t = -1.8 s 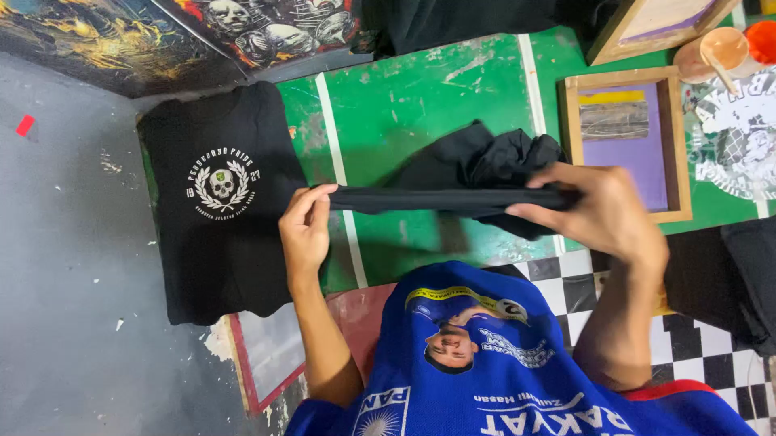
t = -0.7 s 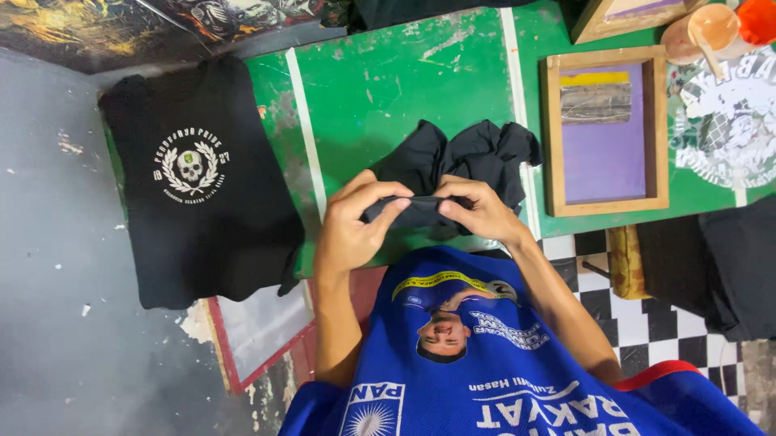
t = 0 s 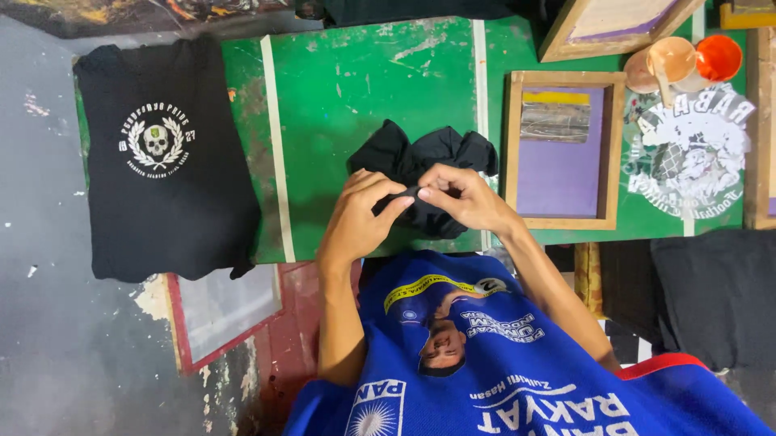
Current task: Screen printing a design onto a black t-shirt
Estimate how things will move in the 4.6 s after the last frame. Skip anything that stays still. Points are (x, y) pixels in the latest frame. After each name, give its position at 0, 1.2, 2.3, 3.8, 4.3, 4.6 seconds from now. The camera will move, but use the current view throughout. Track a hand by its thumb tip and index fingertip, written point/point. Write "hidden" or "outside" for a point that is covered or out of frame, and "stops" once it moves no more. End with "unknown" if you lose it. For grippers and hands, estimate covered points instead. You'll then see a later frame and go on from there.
black t-shirt with arched white lettering: (421, 170) (384, 166) (371, 181) (384, 174) (432, 152) (406, 181)
left hand: (408, 199)/(407, 194) (338, 196)/(343, 195) (331, 179)/(337, 184) (369, 189)/(377, 176) (365, 177)/(366, 194) (379, 168)/(381, 172)
right hand: (421, 195)/(420, 195) (373, 194)/(375, 182) (387, 190)/(388, 182) (447, 180)/(437, 164) (524, 127)/(448, 136) (441, 161)/(445, 151)

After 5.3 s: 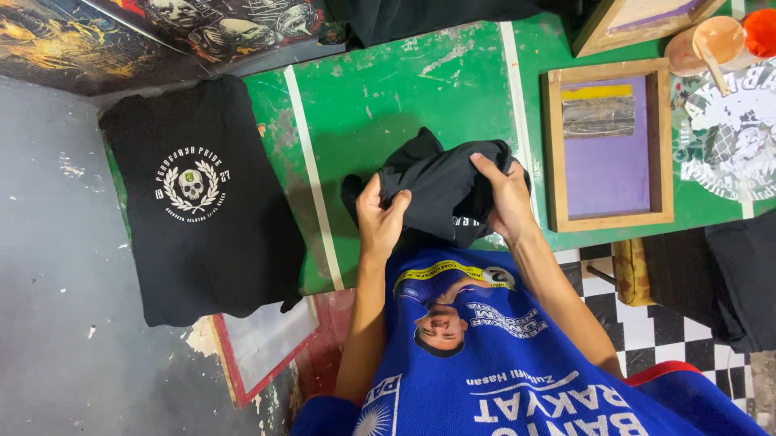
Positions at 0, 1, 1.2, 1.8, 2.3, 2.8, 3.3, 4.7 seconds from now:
black t-shirt with arched white lettering: (439, 190) (410, 188) (404, 190) (400, 191) (437, 182) (431, 177) (424, 175) (425, 180)
left hand: (408, 190)/(409, 184) (434, 218)/(438, 205) (418, 217)/(416, 208) (436, 212)/(427, 176) (390, 180)/(388, 170) (397, 156)/(395, 152) (426, 168)/(416, 152) (402, 169)/(403, 160)
right hand: (468, 152)/(471, 157) (461, 218)/(446, 214) (480, 198)/(467, 193) (447, 174)/(443, 167) (502, 120)/(498, 117) (491, 129)/(508, 140) (437, 150)/(476, 111) (493, 111)/(489, 85)

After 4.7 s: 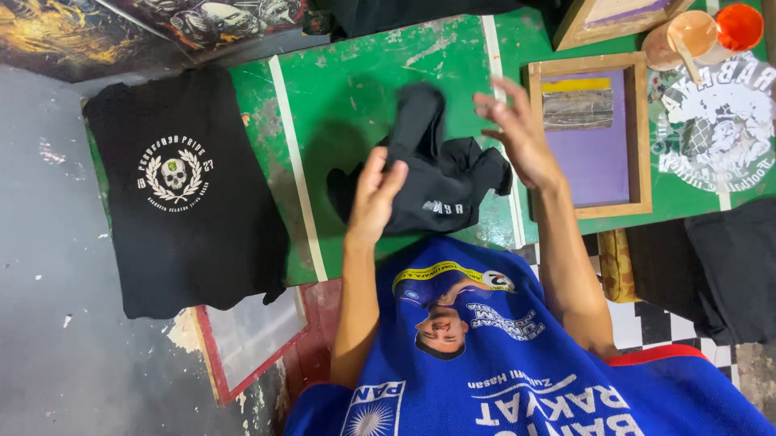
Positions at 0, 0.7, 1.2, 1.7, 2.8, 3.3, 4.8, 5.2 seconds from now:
black t-shirt with arched white lettering: (427, 176) (380, 175) (383, 174) (404, 162) (413, 164) (433, 161) (448, 173) (447, 161)
left hand: (403, 165)/(405, 155) (432, 206)/(419, 171) (415, 209)/(419, 207) (358, 168)/(361, 164) (375, 158)/(385, 162) (439, 168)/(401, 119) (419, 175)/(419, 175) (398, 170)/(391, 155)
right hand: (496, 106)/(491, 79) (442, 197)/(450, 188) (439, 199)/(450, 175) (464, 118)/(451, 108) (432, 186)/(441, 102) (450, 133)/(432, 94) (438, 195)/(440, 172) (424, 176)/(448, 162)

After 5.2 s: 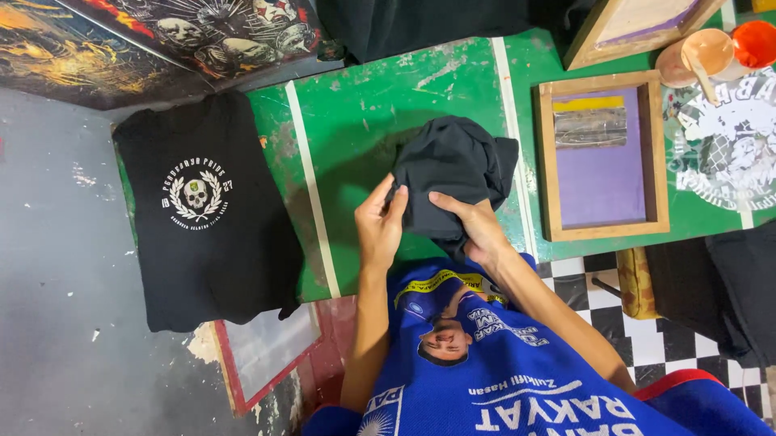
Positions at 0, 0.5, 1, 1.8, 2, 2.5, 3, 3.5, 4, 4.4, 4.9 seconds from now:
black t-shirt with arched white lettering: (451, 178) (436, 183) (437, 178) (450, 179) (445, 184) (450, 185) (453, 183) (449, 182) (443, 186) (448, 185) (449, 186)
left hand: (403, 188)/(396, 173) (363, 198)/(368, 180) (363, 201)/(366, 192) (432, 198)/(421, 193) (420, 195)/(404, 210) (415, 222)/(392, 188) (430, 207)/(433, 203) (431, 199)/(430, 194) (383, 198)/(392, 176) (418, 190)/(421, 181) (424, 214)/(434, 164)
right hand: (428, 193)/(452, 179) (460, 193)/(474, 189) (498, 209)/(483, 177) (418, 204)/(440, 168) (440, 179)/(454, 163) (447, 192)/(445, 180) (447, 207)/(449, 202) (434, 203)/(436, 195) (482, 154)/(483, 149) (455, 167)/(470, 142) (430, 214)/(429, 164)

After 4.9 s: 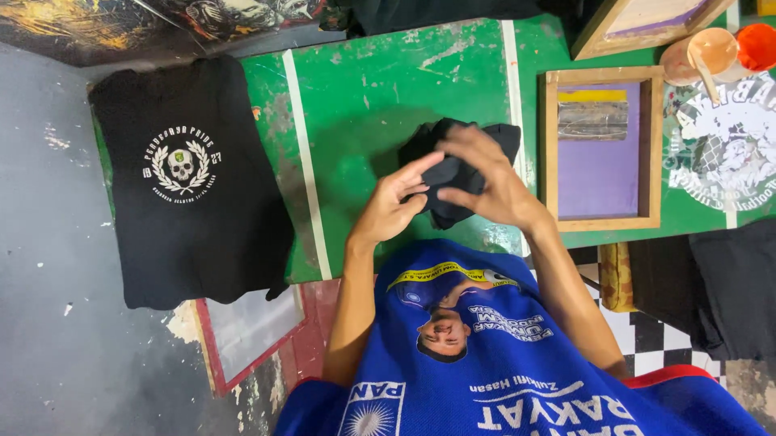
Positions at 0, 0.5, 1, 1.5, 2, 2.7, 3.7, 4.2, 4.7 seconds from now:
black t-shirt with arched white lettering: (456, 170) (485, 163) (457, 170) (469, 215) (536, 320) (550, 422) (437, 164) (444, 163) (440, 154)
left hand: (428, 197)/(443, 146) (423, 188)/(419, 176) (431, 227)/(437, 200) (414, 196)/(421, 184) (405, 256)/(393, 249) outside (384, 188)/(360, 186) (361, 190)/(351, 188) (376, 180)/(375, 181)
right hand: (434, 198)/(437, 145) (564, 133)/(550, 124) (458, 222)/(454, 212) (518, 258)/(532, 256) (658, 358)/(666, 339) (720, 386)/(705, 363) (466, 206)/(489, 188) (367, 103)/(372, 80) (410, 76)/(408, 81)

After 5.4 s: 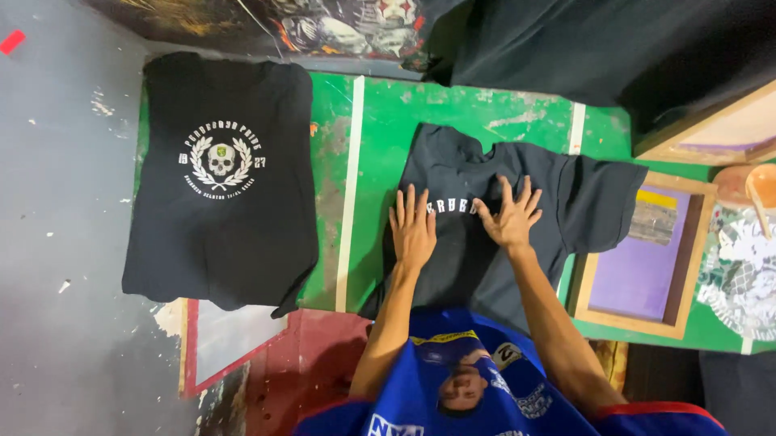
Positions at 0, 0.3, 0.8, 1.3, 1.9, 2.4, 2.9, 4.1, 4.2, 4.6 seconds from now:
black t-shirt with arched white lettering: (485, 224) (479, 210) (476, 198) (478, 209) (486, 197) (496, 213) (495, 217) (462, 194) stops
left hand: (432, 213)/(425, 191) (418, 197)/(401, 175) (415, 192)/(398, 169) (413, 280)/(404, 257) (519, 156)/(517, 154) (550, 123)/(547, 120) (574, 74)/(562, 78) (443, 148)/(440, 123) stops
right hand: (474, 203)/(500, 179) (462, 187)/(488, 151) (460, 182)/(487, 148) (470, 294)/(493, 261) (510, 299)/(519, 301) (539, 317)/(539, 314) (537, 334)/(534, 333) (493, 159)/(516, 139) (483, 159)/(498, 135) (486, 153)/(501, 128)

